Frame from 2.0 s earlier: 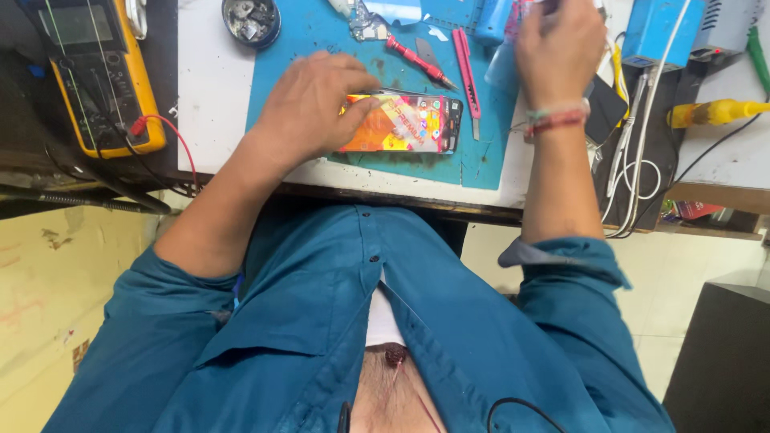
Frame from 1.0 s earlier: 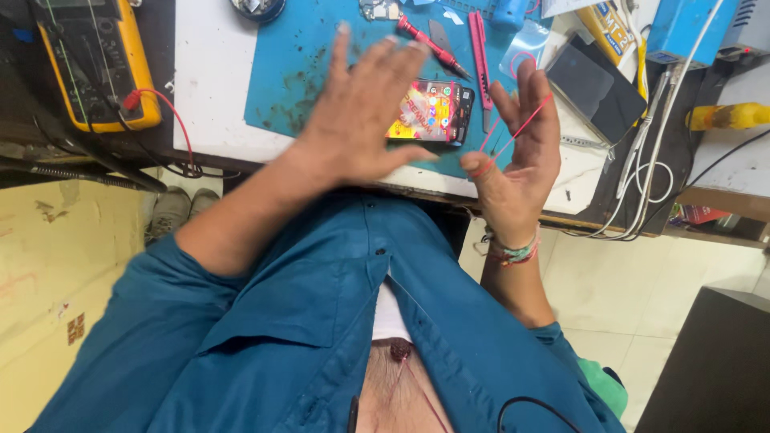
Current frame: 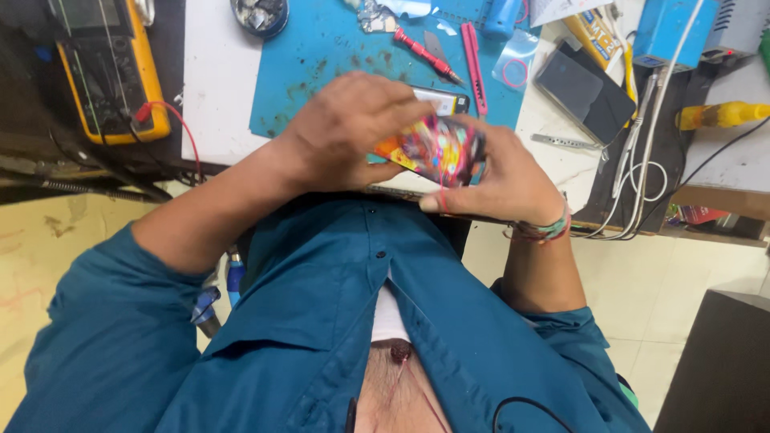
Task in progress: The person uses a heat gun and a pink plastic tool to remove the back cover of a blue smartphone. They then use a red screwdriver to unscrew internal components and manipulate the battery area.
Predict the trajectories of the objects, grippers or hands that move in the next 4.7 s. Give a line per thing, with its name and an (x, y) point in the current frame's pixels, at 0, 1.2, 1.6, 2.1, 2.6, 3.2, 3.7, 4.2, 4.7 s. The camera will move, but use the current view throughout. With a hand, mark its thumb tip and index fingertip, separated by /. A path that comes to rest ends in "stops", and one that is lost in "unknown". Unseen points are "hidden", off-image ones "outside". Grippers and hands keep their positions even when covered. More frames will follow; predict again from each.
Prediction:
smartphone with colorful lit screen: (423, 147) (449, 180) (426, 108) (395, 122) (401, 136) (401, 140) (393, 100) (402, 110) (408, 114)
pink rubber band: (446, 168) (485, 87) (448, 101) (396, 110) (404, 124) (405, 127) (378, 96) (385, 108) hidden
pink rubber band: (514, 72) hidden hidden (514, 78) (444, 152) (436, 155) (471, 122) (433, 161) (514, 144)
left hand: (399, 165)/(432, 104) (422, 181)/(459, 135) (415, 152)/(424, 76) (415, 154)/(410, 103) (410, 166)/(417, 118) (417, 166)/(421, 123) (386, 142)/(399, 143) (392, 164)/(387, 160) (419, 155)/(422, 69)
right hand: (426, 203)/(429, 149) (480, 94)/(475, 53) (435, 138)/(476, 88) (518, 80)/(534, 59) (447, 138)/(450, 131) (431, 142)/(436, 139) (474, 119)/(479, 110) (455, 158)/(452, 145) (462, 161)/(535, 103)

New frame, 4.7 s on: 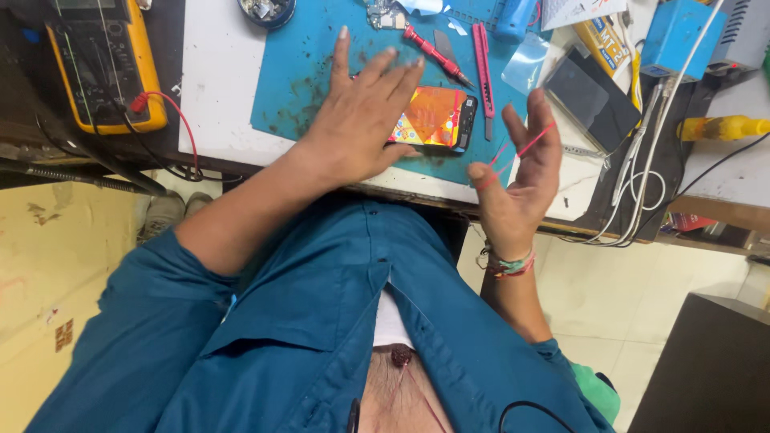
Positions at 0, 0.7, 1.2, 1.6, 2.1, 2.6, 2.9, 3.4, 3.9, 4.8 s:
smartphone with colorful lit screen: (409, 115) (430, 126) (430, 101) (429, 86) (435, 69) (415, 130) (404, 102) (396, 85) (395, 107) (407, 108)
pink rubber band: (517, 149) (480, 124) (488, 93) (490, 81) (476, 54) (419, 129) (403, 104) (399, 69) (397, 92) hidden
pink rubber band: hidden hidden hidden hidden hidden hidden hidden outside outside (502, 127)
left hand: (420, 158)/(424, 69) (411, 168)/(427, 87) (422, 140)/(445, 78) (436, 149)/(450, 61) (436, 130)/(423, 39) (404, 171)/(405, 102) (407, 149)/(386, 73) (388, 104)/(376, 65) (382, 117)/(375, 73) (414, 177)/(426, 35)
right hand: (464, 165)/(540, 107) (424, 196)/(420, 134) (477, 168)/(523, 69) (472, 127)/(514, 63) (447, 119)/(521, 56) (491, 118)/(489, 124) (418, 143)/(431, 140) outside outside (451, 142)/(511, 68)

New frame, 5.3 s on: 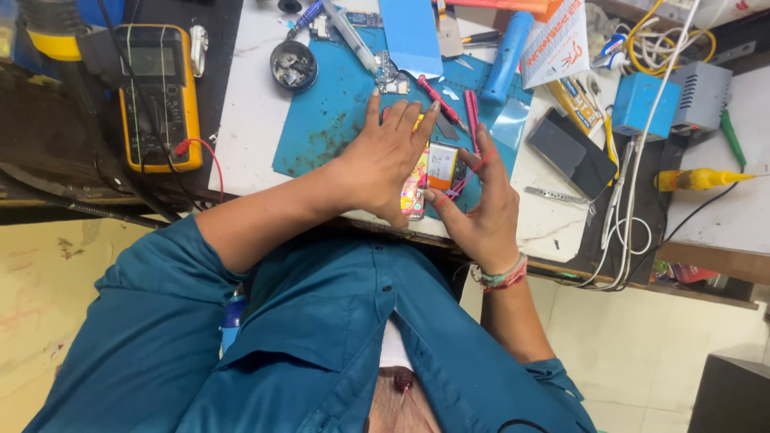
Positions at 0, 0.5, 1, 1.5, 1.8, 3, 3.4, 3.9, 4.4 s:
smartphone with colorful lit screen: (414, 168) (422, 120) (393, 47) (449, 198) (407, 176) (343, 107) (332, 107) (384, 75) (399, 39)
opened smartphone with exposed battery: (433, 166) (433, 166) (433, 166) (433, 166) (433, 166) (433, 166) (433, 166) (433, 166) (406, 157)
pink rubber band: (460, 183) (430, 200) (517, 141) hidden hidden hidden hidden hidden hidden
left hand: (401, 226)/(429, 104) (417, 193)/(399, 46) (456, 126)/outside (408, 250)/(490, 149) (409, 167)/(439, 145) (296, 85)/(392, 94) (278, 94)/(382, 92) (338, 123)/(396, 128) (376, 171)/(370, 142)
right hand: (423, 194)/(480, 124) (418, 217)/(415, 193) (632, 230)/(585, 145) (449, 160)/(472, 103) (437, 170)/(439, 136) (379, 216)/(378, 198) (415, 203)/(378, 187) (468, 107)/(468, 130) outside

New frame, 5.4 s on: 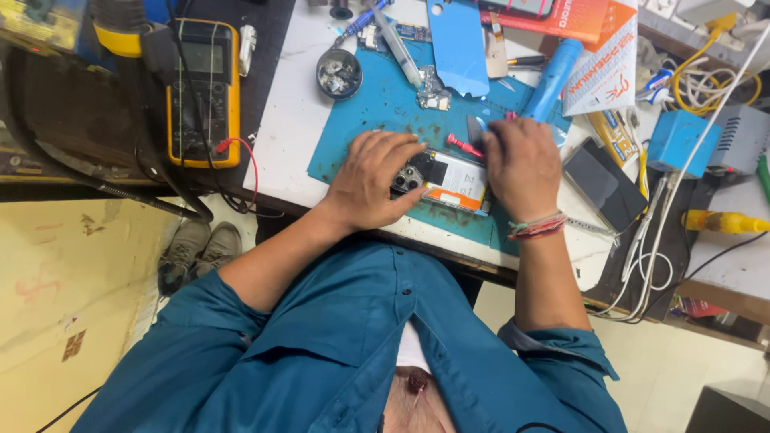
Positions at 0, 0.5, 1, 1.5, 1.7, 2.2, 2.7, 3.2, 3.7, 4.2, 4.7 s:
red precision screwdriver: (467, 147) (472, 145) (564, 124) (551, 168) (548, 172) (539, 160) (519, 159) (514, 159) (516, 170) (516, 159) (498, 156)
left hand: (418, 195)/(416, 148) (427, 202)/(420, 143) (425, 200)/(416, 139) (426, 201)/(416, 137) (425, 203)/(417, 139) (424, 209)/(415, 149) (440, 215)/(437, 184) (451, 215)/(448, 199) (451, 208)/(451, 179) (447, 204)/(440, 199) (448, 204)/(440, 199)
right hand: (490, 133)/(495, 126) (459, 148)/(462, 141) (523, 119)/(527, 114) (535, 176)/(579, 163) (523, 180)/(549, 174) (529, 168)/(542, 150) (512, 172)/(522, 151) (519, 171)/(530, 148) (520, 185)/(555, 165) (524, 175)/(553, 157) (499, 174)/(509, 164)

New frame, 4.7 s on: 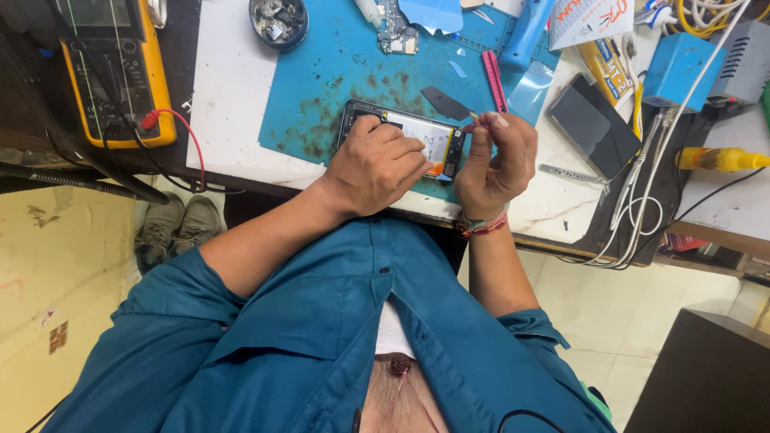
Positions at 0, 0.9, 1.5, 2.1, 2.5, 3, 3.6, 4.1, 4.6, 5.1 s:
red precision screwdriver: (479, 124) (489, 124) (481, 112) (479, 114) (479, 116) (513, 123) (497, 147) (490, 150) (479, 137) (483, 135)
left hand: (428, 167)/(418, 162) (425, 168)/(419, 161) (426, 167)/(418, 160) (425, 169)/(417, 161) (425, 168)/(417, 162) (424, 164)/(425, 146) (423, 166)/(423, 154) stops
right hand: (484, 129)/(495, 118) (503, 128)/(530, 109) (493, 108)/(502, 90) (495, 112)/(502, 91) (499, 113)/(511, 88) (529, 127)/(565, 102) (513, 153)/(543, 133) (485, 147)/(502, 135) (496, 135)/(506, 112) (497, 138)/(504, 112)

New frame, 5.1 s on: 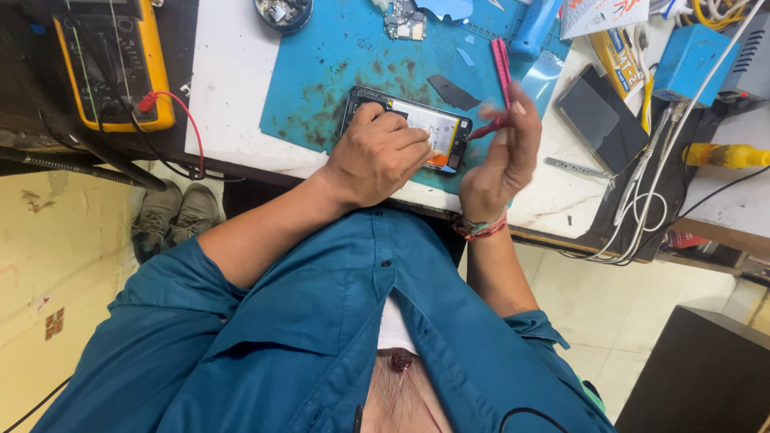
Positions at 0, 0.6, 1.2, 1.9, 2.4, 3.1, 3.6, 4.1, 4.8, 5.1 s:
red precision screwdriver: (491, 126) (497, 142) (497, 150) (488, 149) (484, 144) (488, 145) (495, 142) (498, 141) (485, 140) (478, 127)
left hand: (429, 158)/(427, 147) (433, 163)/(437, 143) (430, 159)/(431, 144) (426, 152)/(424, 139) (344, 86)/(351, 55) (435, 182)/(433, 152) (440, 171)/(436, 150) (430, 160)/(424, 152) stops
right hand: (505, 129)/(514, 103) (513, 148)/(554, 129) (510, 159)/(545, 142) (491, 153)/(507, 139) (497, 148)/(510, 127) (502, 143)/(511, 123) (513, 149)/(548, 128) (509, 151)/(541, 131) (479, 137)/(497, 127) (491, 121)/(505, 101)

